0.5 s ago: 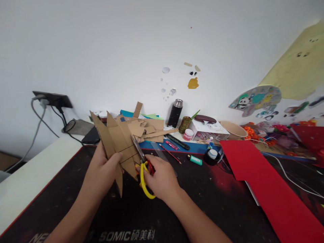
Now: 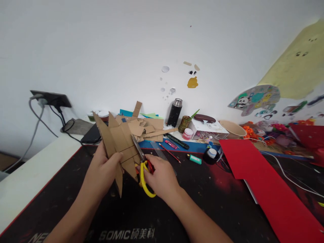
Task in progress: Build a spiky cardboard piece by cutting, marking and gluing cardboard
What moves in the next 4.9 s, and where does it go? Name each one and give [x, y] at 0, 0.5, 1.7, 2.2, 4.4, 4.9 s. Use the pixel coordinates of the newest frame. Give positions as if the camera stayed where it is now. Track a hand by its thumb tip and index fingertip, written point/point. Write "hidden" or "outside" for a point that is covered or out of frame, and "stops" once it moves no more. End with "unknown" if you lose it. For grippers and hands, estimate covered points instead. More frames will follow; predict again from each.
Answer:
spiky cardboard piece: [119, 145] [120, 145] [119, 144] [117, 142] hidden [118, 138]
scissors with yellow and red handles: [143, 162] [143, 162] [145, 162] [152, 156] [155, 155] [150, 156]
right hand: [142, 169]/[141, 157] [141, 168]/[141, 159] [140, 165]/[141, 160] [141, 159]/[143, 155] [145, 157]/[145, 147] [139, 165]/[142, 160]

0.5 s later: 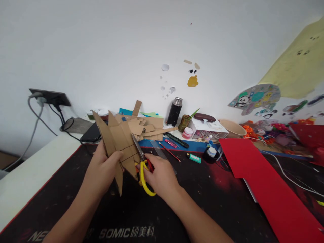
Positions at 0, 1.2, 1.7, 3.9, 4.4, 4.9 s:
spiky cardboard piece: [119, 144] [119, 143] [117, 141] hidden [118, 137] [117, 139]
scissors with yellow and red handles: [143, 161] [145, 161] [151, 155] [155, 154] [149, 155] [148, 159]
right hand: [140, 167]/[140, 157] [139, 164]/[141, 159] [141, 157]/[142, 154] [145, 155]/[145, 146] [138, 163]/[141, 158] [137, 163]/[139, 155]

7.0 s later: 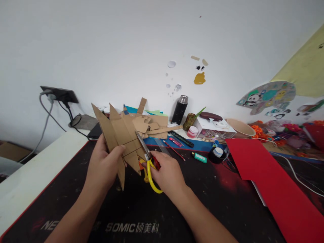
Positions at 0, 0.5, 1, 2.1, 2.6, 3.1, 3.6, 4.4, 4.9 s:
right hand: [145, 163]/[146, 156] [144, 164]/[145, 156] [144, 164]/[145, 157] [148, 165]/[146, 159] [148, 165]/[147, 159] [140, 166]/[146, 157] [141, 164]/[147, 156] [146, 162]/[148, 163] [145, 163]/[147, 164]

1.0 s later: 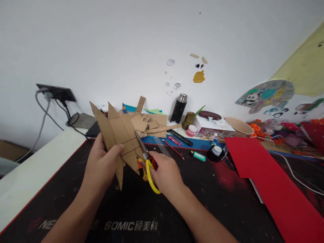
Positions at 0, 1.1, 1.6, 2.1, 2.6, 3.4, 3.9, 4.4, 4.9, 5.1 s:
right hand: [143, 163]/[144, 156] [146, 164]/[145, 158] [147, 164]/[146, 158] [139, 165]/[145, 156] [140, 163]/[146, 155] [145, 161]/[147, 162] [144, 162]/[146, 163] [141, 165]/[146, 157] [139, 168]/[146, 153] [139, 169]/[145, 153]

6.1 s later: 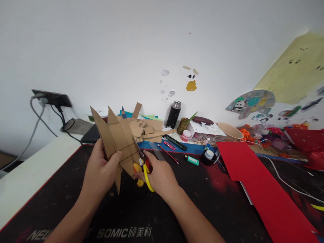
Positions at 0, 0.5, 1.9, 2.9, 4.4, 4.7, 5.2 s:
right hand: [135, 173]/[144, 151] [135, 174]/[145, 149] [136, 167]/[142, 160] [138, 167]/[142, 161] stops

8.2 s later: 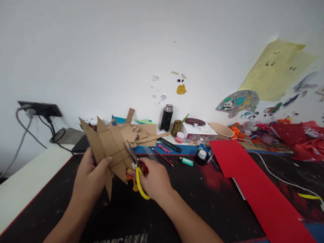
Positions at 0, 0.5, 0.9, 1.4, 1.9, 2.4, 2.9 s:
scissors with yellow and red handles: [138, 167] [144, 162] [138, 165] stops
right hand: [131, 172]/[136, 163] [134, 165]/[136, 157] [131, 170]/[135, 162] [132, 169]/[136, 158] stops

